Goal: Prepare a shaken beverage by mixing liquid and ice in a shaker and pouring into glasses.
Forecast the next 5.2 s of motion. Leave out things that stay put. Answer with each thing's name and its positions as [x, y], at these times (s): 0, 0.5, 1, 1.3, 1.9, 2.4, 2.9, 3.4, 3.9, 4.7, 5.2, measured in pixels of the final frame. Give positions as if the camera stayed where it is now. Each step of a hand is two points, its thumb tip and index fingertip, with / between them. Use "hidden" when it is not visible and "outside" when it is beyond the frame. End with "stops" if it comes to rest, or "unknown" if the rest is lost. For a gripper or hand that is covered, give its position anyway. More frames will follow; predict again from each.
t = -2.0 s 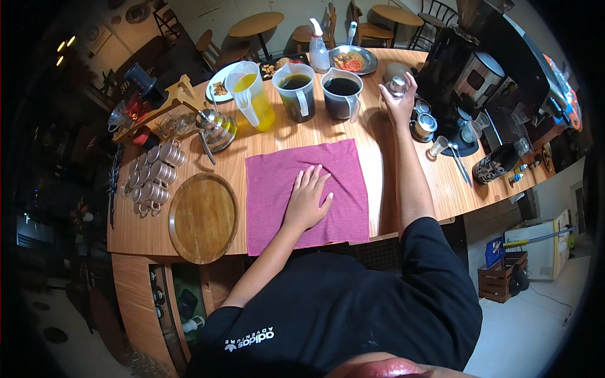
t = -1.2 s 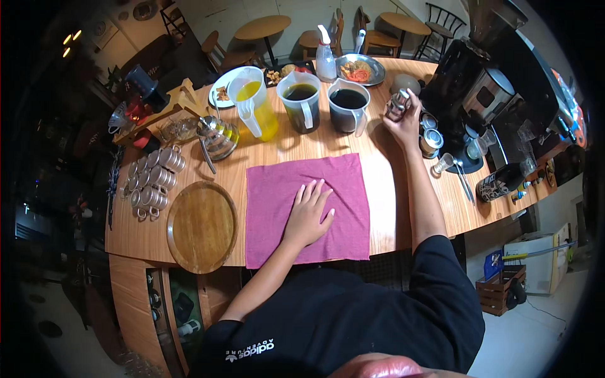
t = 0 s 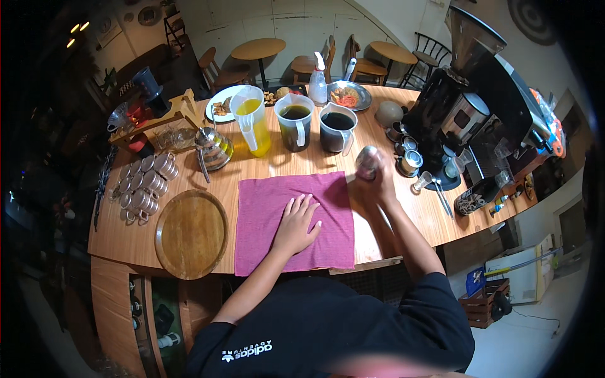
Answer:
steel cocktail shaker cup: [366, 168] [379, 192] [342, 217] [332, 221] [332, 222] [336, 227] [333, 236] [313, 224] [288, 214] [280, 230] [272, 230]
domed steel shaker lid: [369, 156] [382, 182] [348, 208] [333, 207] [335, 205] [338, 268] [331, 295] [321, 259] [282, 204] [279, 218] [273, 220]
left hand: [319, 222]/[316, 203] [318, 222]/[316, 203] [318, 222]/[317, 204] [314, 223]/[316, 203] [314, 215]/[316, 202] [337, 242]/[320, 196] [321, 249]/[323, 185] [320, 235]/[304, 197] [267, 207]/[277, 195] [289, 232]/[258, 204] [287, 228]/[275, 211]
right hand: [356, 174]/[368, 148] [373, 205]/[374, 182] [332, 229]/[347, 205] [321, 227]/[340, 199] [352, 206]/[338, 194] [329, 287]/[350, 213] [315, 277]/[345, 203] [313, 256]/[332, 205] [276, 220]/[288, 190] [271, 232]/[278, 198] [263, 235]/[269, 206]

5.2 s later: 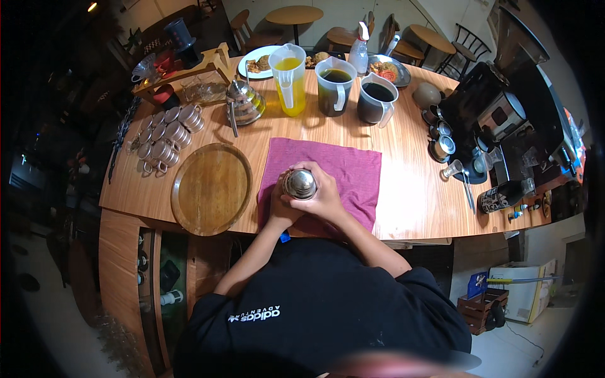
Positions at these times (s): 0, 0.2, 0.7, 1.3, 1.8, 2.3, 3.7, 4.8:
steel cocktail shaker cup: [298, 194] [299, 193] [299, 197] [297, 191] [298, 204] [288, 170] [293, 173] [285, 164]
domed steel shaker lid: [301, 182] [301, 182] [360, 142] [364, 154] [365, 150] [367, 163] [363, 165] [361, 160]
left hand: [313, 193]/[302, 175] [315, 200]/[305, 178] [310, 217]/[304, 194] [311, 209]/[304, 190] [313, 222]/[301, 195] [307, 184]/[296, 171] [313, 190]/[293, 165] [305, 180]/[275, 151]
right hand: [288, 198]/[298, 167] [290, 199]/[295, 168] [367, 150]/[345, 126] [373, 149]/[368, 145] [368, 141]/[367, 137] [352, 164]/[381, 145] [368, 162]/[388, 147] [442, 169]/[450, 165]

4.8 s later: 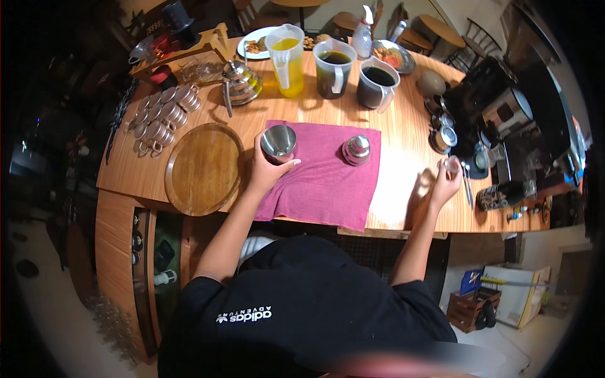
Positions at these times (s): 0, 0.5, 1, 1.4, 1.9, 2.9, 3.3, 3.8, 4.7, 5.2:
steel cocktail shaker cup: [279, 145] [267, 133] stops
clear measuring jigger: [452, 167] [297, 182] [254, 174] [255, 176] [248, 169] [253, 154] [253, 150] [250, 144] [263, 143] [266, 143]
plastic pitcher of yellow liquid: [286, 61] [286, 61] [286, 61] [288, 60] [300, 73] [351, 193] [322, 182] [297, 175] [303, 170] [304, 166]
left hand: [299, 162]/[270, 131] [285, 199]/[274, 159] [270, 187]/[264, 152] [269, 188]/[270, 161] [260, 184]/[262, 159] [265, 171]/[262, 143] [264, 167]/[261, 140] [265, 160]/[262, 135] [274, 160]/[273, 132] [277, 157]/[276, 131]
right hand: [443, 161]/[452, 158] [295, 197]/[300, 166] [298, 117]/[303, 103] [286, 70]/[294, 72] [309, 74]/[316, 77] [373, 259]/[427, 239] [341, 237]/[398, 210] [324, 212]/[352, 208] [326, 197]/[354, 182] [324, 191]/[355, 178]

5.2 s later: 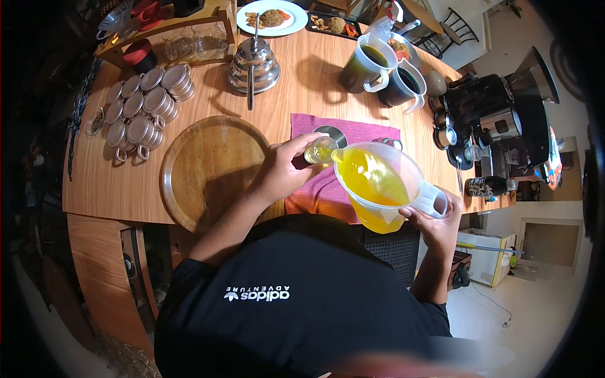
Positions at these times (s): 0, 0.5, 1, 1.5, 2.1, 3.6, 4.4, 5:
clear measuring jigger: [320, 151] [319, 149] [322, 138] [316, 129] [324, 128] [328, 142] [323, 134] [326, 142]
plastic pitcher of yellow liquid: [378, 184] [378, 180] [382, 175] [398, 179] [397, 177] [395, 170] [400, 175] [389, 171]
left hand: [322, 164]/[323, 136] [325, 161]/[324, 133] [328, 151]/[326, 122] [306, 139]/[331, 119] [315, 131]/[333, 116] [329, 152]/[335, 124] [314, 133]/[334, 125] [333, 151]/[329, 124]
right hand: [401, 210]/[416, 192] [401, 204]/[413, 188] [404, 201]/[412, 188] [419, 212]/[429, 194] [419, 210]/[433, 191] [416, 192]/[425, 179] [429, 205]/[436, 186] [411, 190]/[420, 177]

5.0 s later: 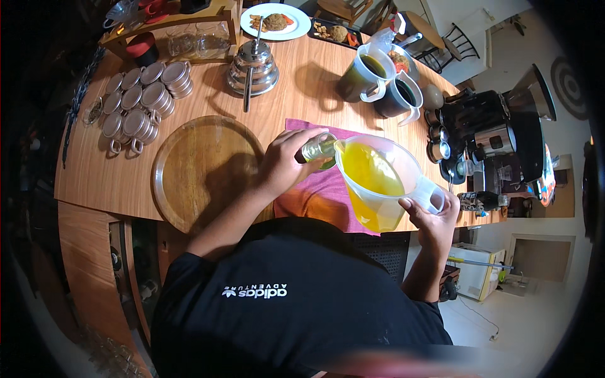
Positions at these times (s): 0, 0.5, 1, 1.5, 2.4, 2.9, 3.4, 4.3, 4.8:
clear measuring jigger: [319, 148] [318, 149] [318, 147] [312, 137] [315, 138] [319, 148] [317, 146] [311, 134] [312, 136]
plastic pitcher of yellow liquid: [380, 180] [379, 181] [381, 181] [387, 178] [383, 178] [380, 180] [380, 179] [393, 174] [395, 173]
left hand: [325, 158]/[323, 130] [323, 157]/[324, 131] [323, 158]/[323, 131] [308, 144]/[327, 127] [316, 148]/[322, 122] [327, 159]/[327, 128] [325, 158]/[326, 126] [308, 143]/[329, 129] [310, 142]/[330, 130]
right hand: [401, 201]/[411, 188] [401, 198]/[410, 189] [402, 201]/[413, 190] [414, 199]/[420, 188] [408, 198]/[415, 188] [404, 197]/[414, 187] [405, 195]/[415, 185] [425, 205]/[431, 190] [421, 203]/[427, 189]

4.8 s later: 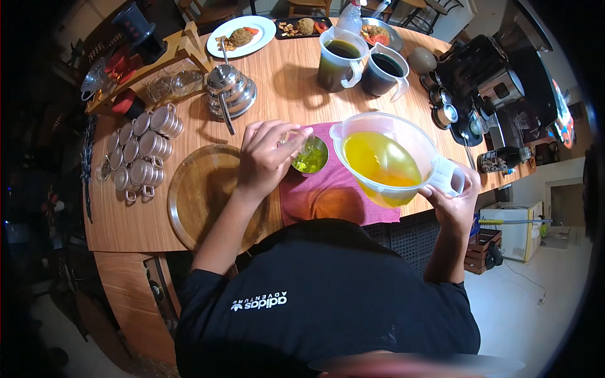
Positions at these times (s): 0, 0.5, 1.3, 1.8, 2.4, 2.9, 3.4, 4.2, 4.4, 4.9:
clear measuring jigger: [295, 143] [302, 152] [297, 155] [297, 150] [304, 148] [310, 144] [339, 150] [432, 145] [434, 139] [440, 148]
plastic pitcher of yellow liquid: [386, 160] [370, 165] [368, 163] [384, 148] [456, 145] [451, 126] [432, 109] [425, 94] stops
left hand: [296, 149]/[310, 132] [313, 161]/[305, 132] [318, 161]/[306, 134] [303, 156]/[302, 131] [295, 147]/[315, 138] [290, 144]/[309, 135] [304, 154]/[304, 128] [424, 153]/[423, 137] [427, 149]/[425, 129] [358, 197]/[357, 183]
right hand: [420, 186]/[427, 168] [403, 187]/[413, 170] [399, 180]/[409, 160] [424, 175]/[429, 155] [493, 179]/[492, 168] [466, 143]/[471, 139] [438, 118]/[441, 116] [446, 170]/[450, 167] [439, 183]/[444, 179] [390, 159]/[402, 137]

